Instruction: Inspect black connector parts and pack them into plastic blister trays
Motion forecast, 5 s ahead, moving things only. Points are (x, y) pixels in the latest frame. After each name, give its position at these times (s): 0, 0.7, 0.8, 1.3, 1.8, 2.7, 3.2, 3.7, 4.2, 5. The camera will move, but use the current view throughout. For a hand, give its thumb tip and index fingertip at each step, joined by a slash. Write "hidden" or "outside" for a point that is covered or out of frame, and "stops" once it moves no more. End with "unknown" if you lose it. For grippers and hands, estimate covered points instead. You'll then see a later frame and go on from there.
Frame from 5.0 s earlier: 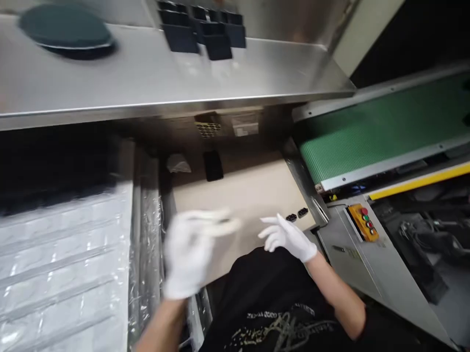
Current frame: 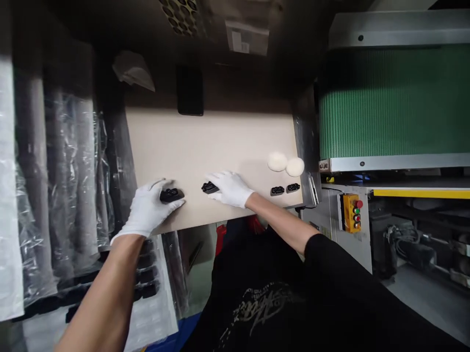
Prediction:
black connector part: (277, 191) (276, 204) (291, 216) outside outside (469, 256) (466, 256) (464, 251) outside outside
black connector part: (293, 187) (317, 219) (347, 245) outside outside hidden hidden outside outside outside
black connector part: (171, 195) (225, 212) hidden hidden hidden hidden hidden hidden hidden hidden
left hand: (185, 198)/(172, 188) (287, 207)/(281, 199) (300, 219)/(296, 212) outside outside outside outside outside (428, 236)/(420, 242) (372, 253)/(362, 256)
right hand: (212, 195)/(210, 183) (318, 224)/(315, 213) (347, 244)/(341, 235) outside outside (458, 260)/(460, 270) (468, 262)/(461, 266) outside outside/(467, 241) (446, 252)/(448, 247)

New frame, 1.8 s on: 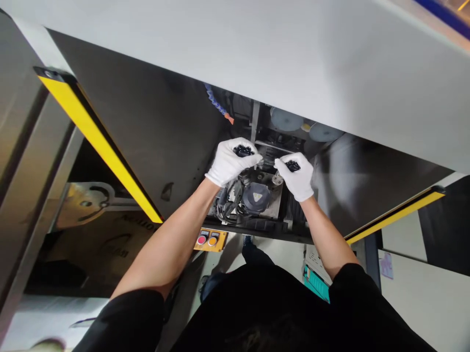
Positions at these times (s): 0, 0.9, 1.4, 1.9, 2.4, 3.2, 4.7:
black connector part: (243, 151) (247, 156) (248, 159) (246, 153) (238, 154) (231, 161) hidden
black connector part: (292, 165) hidden hidden (281, 172) (281, 173) (281, 173) hidden
left hand: (266, 157)/(255, 156) (271, 148)/(255, 156) (260, 146)/(257, 159) (197, 129)/(229, 142) (188, 213)/(209, 212) (152, 346)/(172, 340) outside
right hand: (277, 160)/(282, 165) (260, 161)/(271, 166) (261, 154)/(269, 161) (261, 148)/(269, 155) (216, 156)/(225, 150) (225, 192)/(229, 176) unknown

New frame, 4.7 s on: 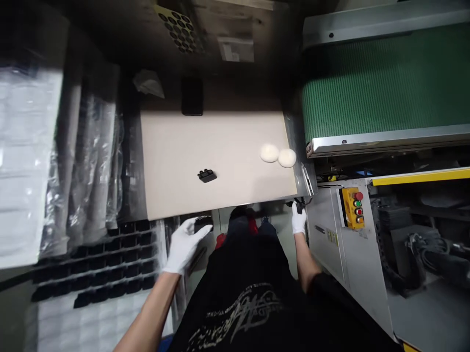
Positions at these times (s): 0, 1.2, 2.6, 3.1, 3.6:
black air blow gun: hidden (267, 236) (223, 228) (229, 234) (252, 233)

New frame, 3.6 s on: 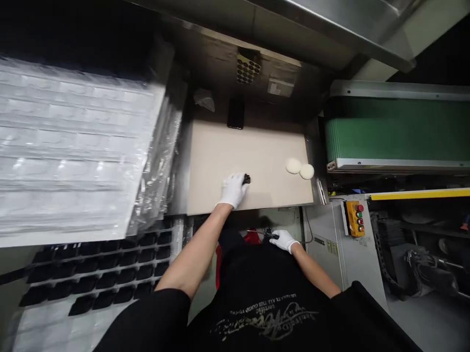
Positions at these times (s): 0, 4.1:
left hand: (248, 185)/(247, 175) (370, 163)/(362, 161)
right hand: (271, 242)/(272, 241) (357, 216)/(357, 213)

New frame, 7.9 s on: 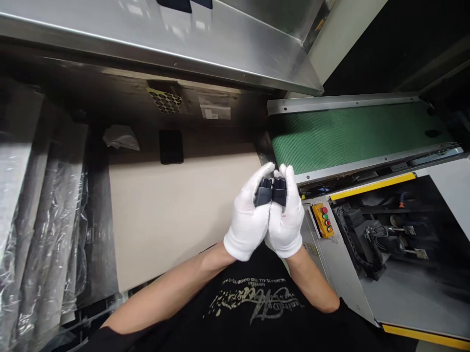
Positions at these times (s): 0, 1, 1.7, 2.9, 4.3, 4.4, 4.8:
black connector part: (264, 193) (258, 205) (257, 205) (244, 198) (234, 223) (237, 223) (227, 226)
black connector part: (279, 192) (286, 208) (271, 206) (283, 200) (262, 224) (265, 223) (266, 218)
left hand: (280, 196)/(274, 169) (270, 218)/(259, 189) (261, 208)/(255, 175) (234, 192)/(246, 189) (248, 233)/(243, 219) (250, 233)/(245, 219) (247, 237)/(244, 220)
right hand: (272, 201)/(287, 169) (271, 213)/(289, 186) (264, 210)/(267, 182) (291, 194)/(272, 192) (252, 230)/(247, 220) (251, 235)/(248, 220) (259, 220)/(259, 217)

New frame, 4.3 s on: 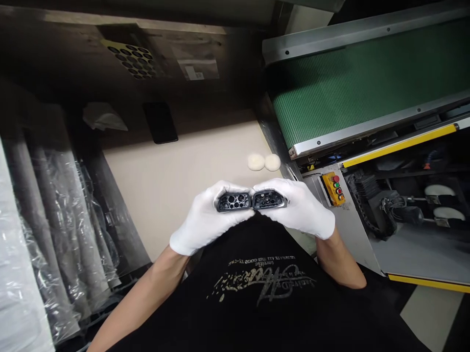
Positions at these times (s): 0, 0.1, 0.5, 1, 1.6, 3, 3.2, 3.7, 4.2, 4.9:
black connector part: (234, 201) (237, 201) (233, 205) (232, 209) (219, 209) (241, 203) (241, 193) (255, 196) (242, 203) hidden
black connector part: (269, 199) (272, 198) (275, 192) (266, 189) (265, 187) (265, 187) (265, 187) (265, 187) (265, 187) (259, 182)
left hand: (255, 210)/(247, 195) (256, 210)/(249, 195) (253, 214)/(249, 196) (248, 216)/(249, 198) (235, 207)/(234, 193) (244, 207)/(248, 196) (243, 199)/(240, 194) (258, 199)/(261, 182) (252, 205)/(247, 181) (251, 192)/(249, 191)
right hand: (259, 207)/(251, 196) (258, 211)/(252, 195) (267, 195)/(267, 191) (268, 193)/(268, 190) (269, 188)/(268, 184) (256, 278)/(281, 273) (277, 197)/(275, 194) (282, 201)/(277, 203) (253, 213)/(241, 213) (264, 185)/(260, 182)

